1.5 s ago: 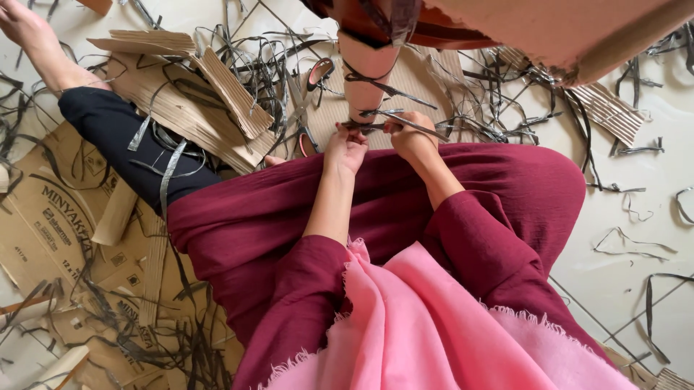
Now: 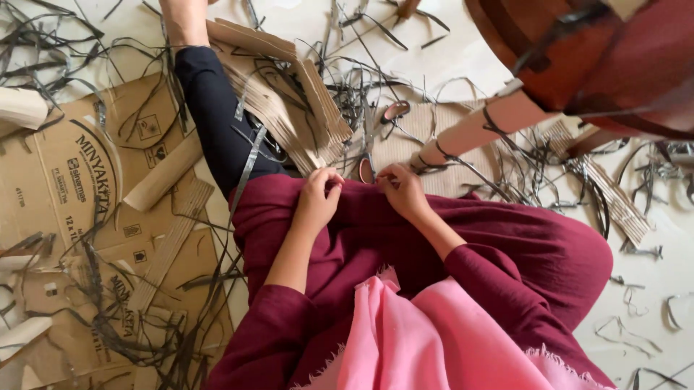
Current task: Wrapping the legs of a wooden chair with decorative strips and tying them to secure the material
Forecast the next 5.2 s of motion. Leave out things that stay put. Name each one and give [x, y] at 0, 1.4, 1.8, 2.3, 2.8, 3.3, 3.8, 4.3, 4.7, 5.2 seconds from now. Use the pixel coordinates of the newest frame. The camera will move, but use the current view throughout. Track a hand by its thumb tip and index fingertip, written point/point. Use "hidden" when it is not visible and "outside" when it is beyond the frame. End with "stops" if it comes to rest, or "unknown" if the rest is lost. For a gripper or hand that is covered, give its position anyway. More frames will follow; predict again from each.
tangled bunch of dark plastic strips: [351, 100] [351, 100] [352, 141] [354, 154] [373, 171] [361, 151] [359, 159] [361, 156] [367, 159] [369, 154]
left hand: [339, 187]/[341, 183] [332, 187]/[308, 168] [322, 176]/[296, 154] [325, 169]/[327, 163] [337, 165]/[341, 159] [345, 157]/[338, 151] [340, 148]/[338, 145] [340, 146]/[339, 140] [348, 150]/[348, 135] [353, 144]/[348, 134]
right hand: [379, 180]/[378, 175] [342, 143]/[329, 121] [362, 156]/[361, 159] [363, 175]/[358, 161] [364, 139]/[371, 135] [355, 179]/[345, 171] [375, 144]/[375, 134] [372, 124]/[374, 122] [384, 170]/[382, 168] [406, 148]/[404, 148]

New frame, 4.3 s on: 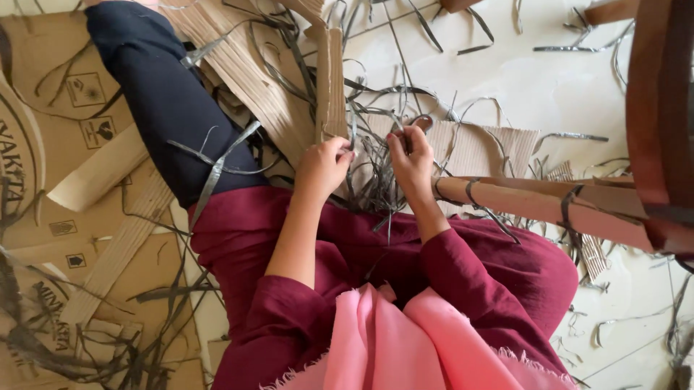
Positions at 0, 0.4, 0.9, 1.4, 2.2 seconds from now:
tangled bunch of dark plastic strips: [377, 177] [384, 182] [388, 177] [396, 170] [404, 204]
left hand: [351, 155]/[349, 145] [360, 162]/[363, 145] [370, 160]/[364, 145] [398, 193]/[379, 145] [432, 257]/[425, 216]
right hand: [393, 137]/[395, 135] [396, 191]/[394, 188] [425, 170]/[423, 171] [421, 177]/[409, 183] [455, 231]/[437, 236]

